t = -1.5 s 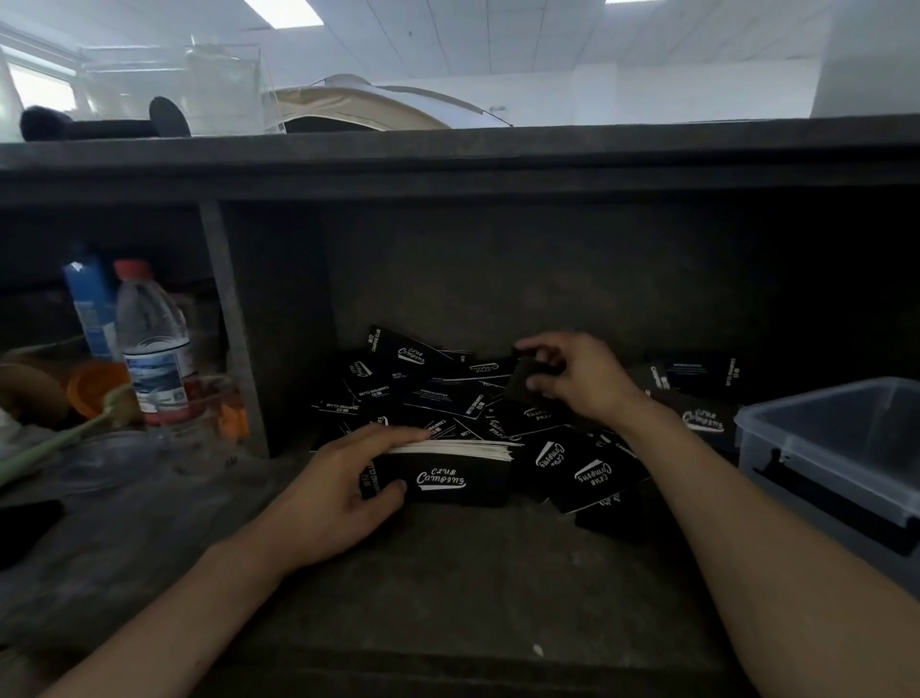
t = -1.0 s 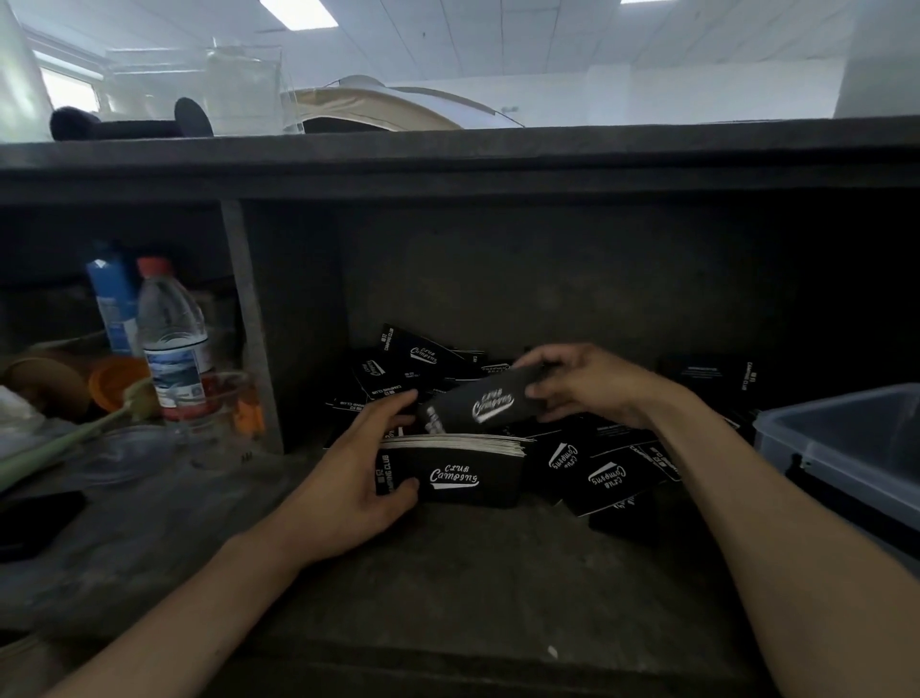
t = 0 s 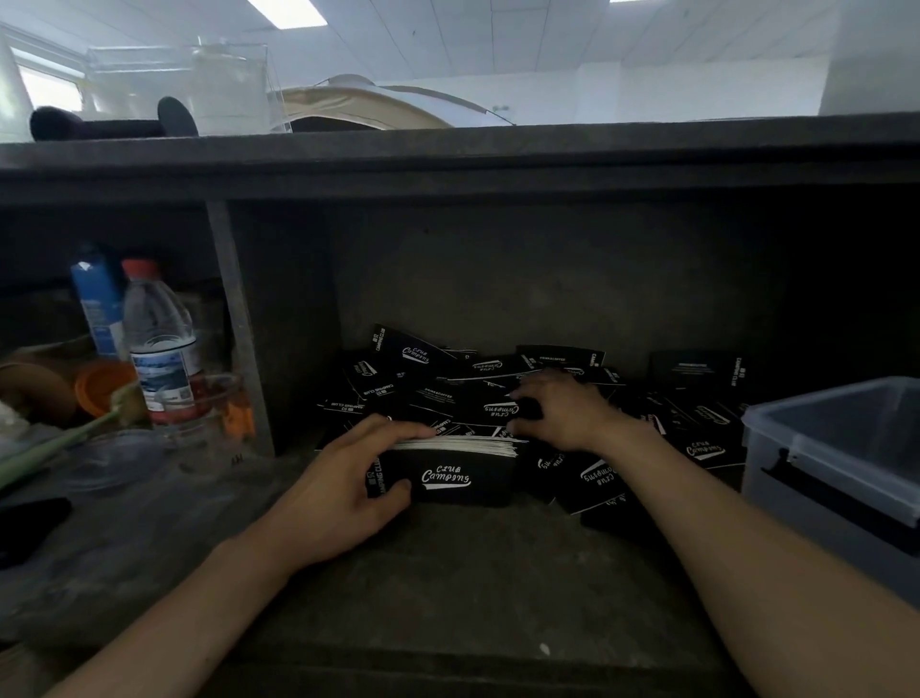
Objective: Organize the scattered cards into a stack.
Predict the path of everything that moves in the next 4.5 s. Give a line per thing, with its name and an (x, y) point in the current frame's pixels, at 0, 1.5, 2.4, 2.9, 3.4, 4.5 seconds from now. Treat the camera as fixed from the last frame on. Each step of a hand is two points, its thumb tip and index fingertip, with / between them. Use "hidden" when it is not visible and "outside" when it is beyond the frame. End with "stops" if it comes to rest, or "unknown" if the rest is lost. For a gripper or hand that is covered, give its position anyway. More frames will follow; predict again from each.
black card with white logo: (594, 479) (495, 412) hidden hidden hidden hidden
black card with white logo: (546, 465) (546, 465) (546, 465) (546, 465) (551, 370) hidden
left hand: (410, 482)/(435, 429) (412, 486)/(417, 409) (411, 487)/(424, 430) (413, 486)/(426, 427) (413, 486)/(426, 420) (413, 483)/(429, 437)
right hand: (505, 427)/(513, 391) (514, 376)/(507, 371) (585, 363)/(599, 353) (542, 411)/(596, 425) (557, 374)/(556, 355) (496, 392)/(475, 363)

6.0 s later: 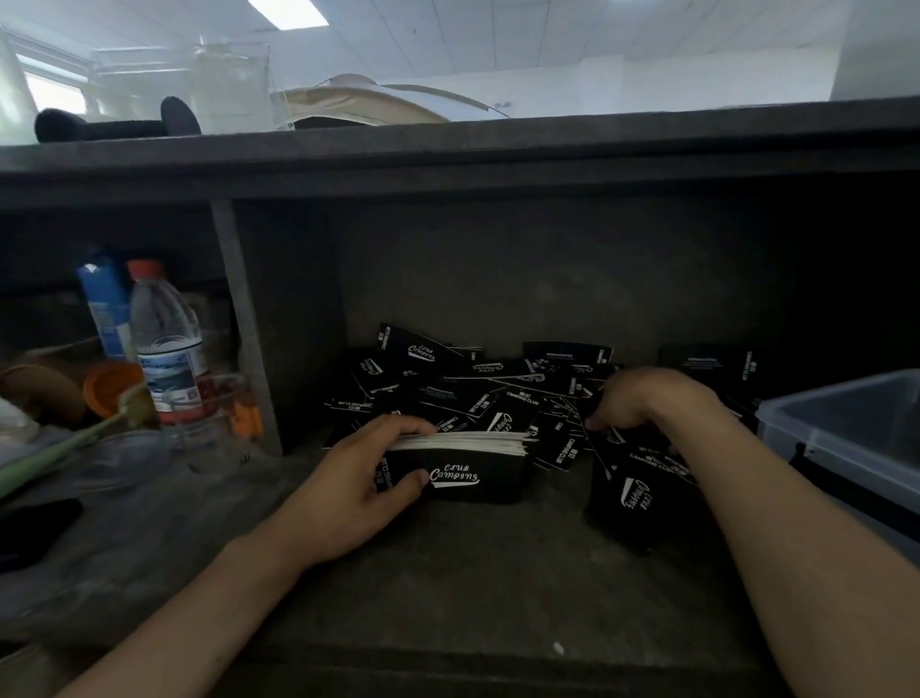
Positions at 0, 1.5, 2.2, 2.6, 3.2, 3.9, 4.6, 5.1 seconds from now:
black card with white logo: hidden (568, 499) (581, 480) (479, 428) hidden hidden hidden hidden
black card with white logo: hidden hidden hidden hidden (505, 402) (528, 391) (513, 408) (476, 434)
left hand: (426, 473)/(435, 430) (427, 476)/(422, 397) (426, 473)/(436, 422) (424, 477)/(422, 399) (426, 476)/(441, 418) (426, 476)/(432, 432) (427, 480)/(434, 441) (427, 486)/(421, 407)
right hand: (590, 417)/(609, 402) (502, 353)/(484, 366) (551, 486)/(570, 446) (494, 406)/(470, 413) (509, 402)/(511, 382) (538, 380)/(539, 390) (522, 431)/(515, 387) (497, 427)/(474, 430)

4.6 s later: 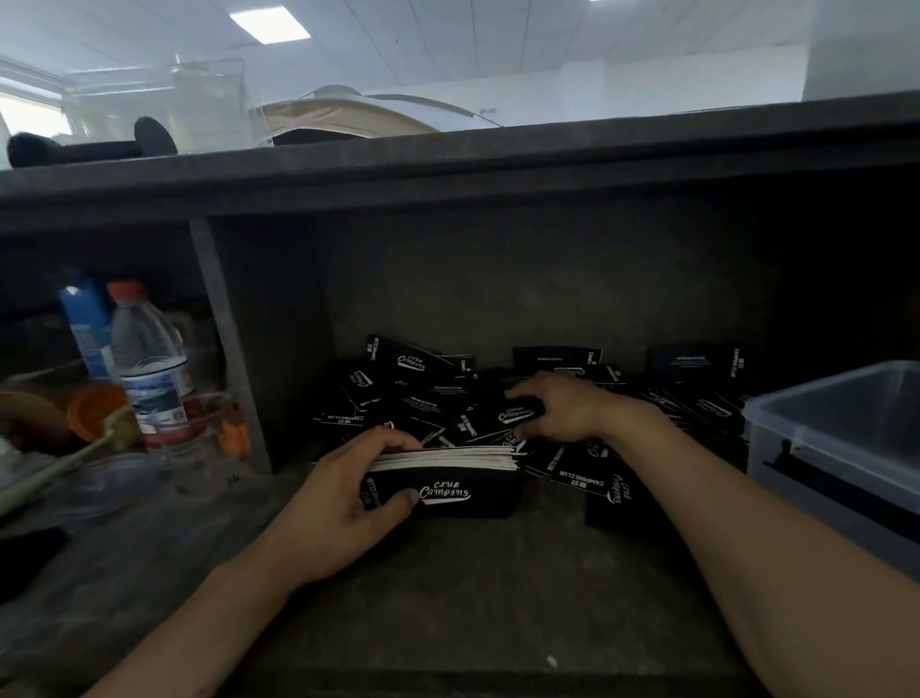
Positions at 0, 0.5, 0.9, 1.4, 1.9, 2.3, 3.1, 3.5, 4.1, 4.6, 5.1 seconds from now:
black card with white logo: (503, 414) (465, 443) hidden hidden hidden hidden hidden hidden hidden hidden hidden
black card with white logo: hidden hidden hidden hidden hidden (539, 403) (489, 440) hidden hidden hidden hidden
black card with white logo: hidden hidden hidden hidden hidden hidden hidden (494, 369) (480, 434) hidden hidden
black card with white logo: hidden hidden hidden hidden hidden hidden hidden hidden hidden (526, 370) (478, 414)
left hand: (417, 493)/(423, 453) (417, 499)/(409, 419) (417, 499)/(425, 434) (419, 499)/(418, 422) (418, 501)/(412, 424) (416, 502)/(426, 434) (415, 503)/(417, 444) (416, 498)/(421, 449) (415, 499)/(418, 425) (418, 501)/(427, 442) (418, 497)/(403, 399)
right hand: (513, 437)/(505, 393) (486, 436)/(464, 439) (506, 434)/(497, 395) (516, 412)/(496, 390) (494, 418)/(478, 406) (553, 434)/(566, 406) (523, 465)/(497, 416) (510, 361)/(516, 326) (496, 397)/(493, 423) (524, 350)/(530, 324) (506, 375)/(492, 370)

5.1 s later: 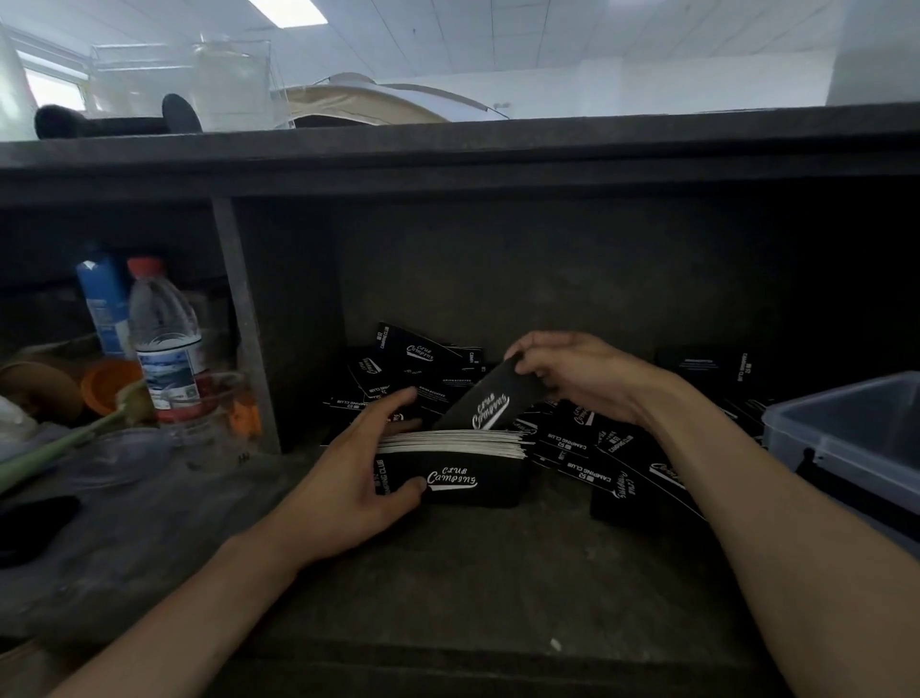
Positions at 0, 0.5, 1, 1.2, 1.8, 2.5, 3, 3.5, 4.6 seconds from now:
black card with white logo: hidden hidden (642, 483) (642, 483) (642, 483) (642, 483) (642, 483) (642, 483) (621, 468)
left hand: (427, 482)/(416, 385) (426, 482)/(442, 422) (426, 483)/(439, 431) (425, 484)/(437, 432) (426, 482)/(435, 426) (427, 482)/(439, 426) (428, 482)/(435, 410) (427, 483)/(434, 420) (428, 482)/(437, 429)
right hand: (518, 367)/(505, 361) (597, 420)/(551, 399) (539, 433)/(539, 394) (533, 418)/(537, 391) (537, 419)/(533, 388) (551, 436)/(562, 401) (511, 389)/(492, 383) (544, 394)/(534, 377) (579, 461)/(605, 425)

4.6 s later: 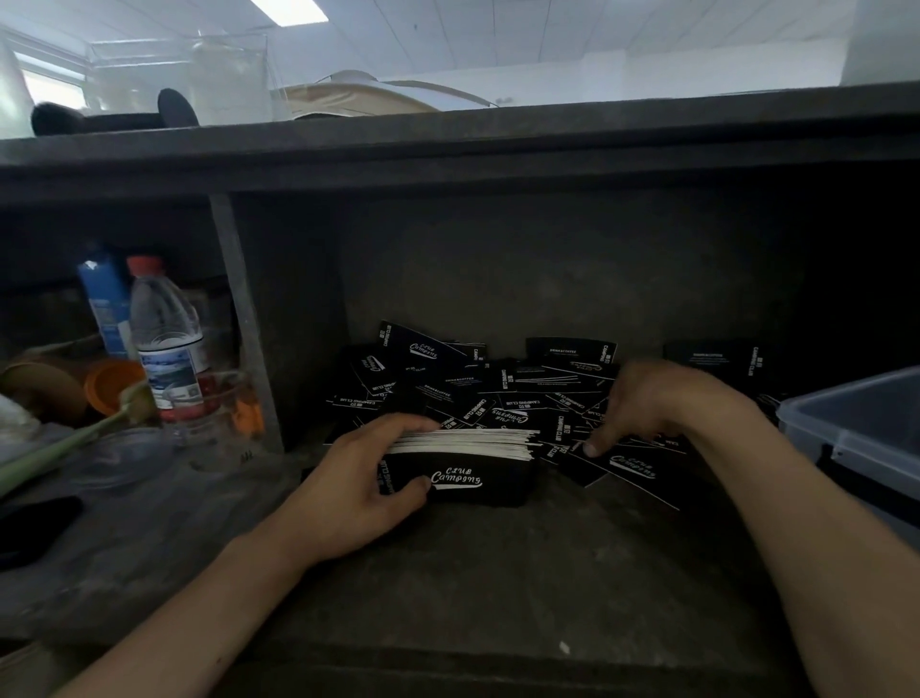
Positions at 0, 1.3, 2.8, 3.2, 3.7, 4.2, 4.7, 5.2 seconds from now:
black card with white logo: hidden hidden hidden hidden (568, 399) (583, 332) hidden hidden
left hand: (432, 482)/(441, 427) (429, 481)/(432, 409) (429, 484)/(415, 380) (428, 480)/(439, 421) (428, 480)/(438, 423) (428, 481)/(437, 422) (428, 482)/(431, 398) (429, 482)/(440, 425)
right hand: (586, 459)/(613, 422) (514, 383)/(494, 386) (491, 412)/(476, 434) (570, 418)/(558, 400) (570, 404)/(568, 384) (576, 335)/(576, 309) (524, 387)/(504, 398) (523, 424)/(494, 392)

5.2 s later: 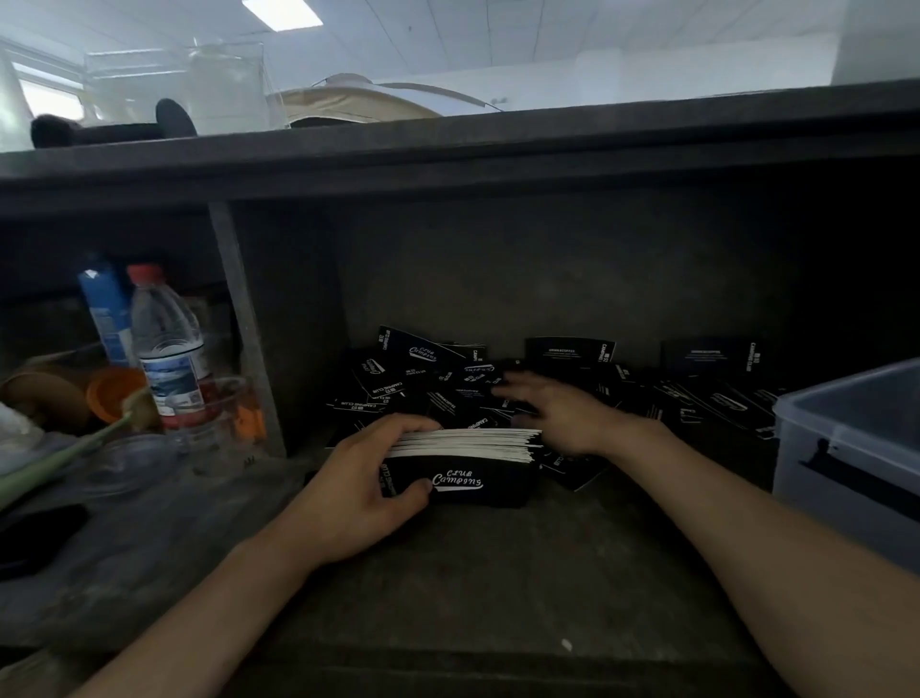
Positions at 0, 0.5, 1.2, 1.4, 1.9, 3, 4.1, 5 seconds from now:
black card with white logo: hidden (523, 395) (517, 347) (503, 366) hidden hidden hidden hidden
black card with white logo: hidden hidden hidden hidden hidden (520, 386) (477, 430) hidden
black card with white logo: hidden hidden hidden hidden hidden hidden (494, 389) (486, 414)
left hand: (431, 483)/(441, 426) (431, 484)/(441, 427) (432, 484)/(435, 428) (434, 485)/(431, 406) (433, 486)/(432, 396) (430, 483)/(440, 425) (432, 483)/(424, 391) (433, 484)/(429, 401)
right hand: (523, 424)/(494, 392) (528, 425)/(545, 388) (543, 343)/(527, 340) (525, 364)/(521, 359) (537, 387)/(555, 383) (546, 385)/(526, 375) (530, 425)/(501, 425) (519, 410)/(513, 392)

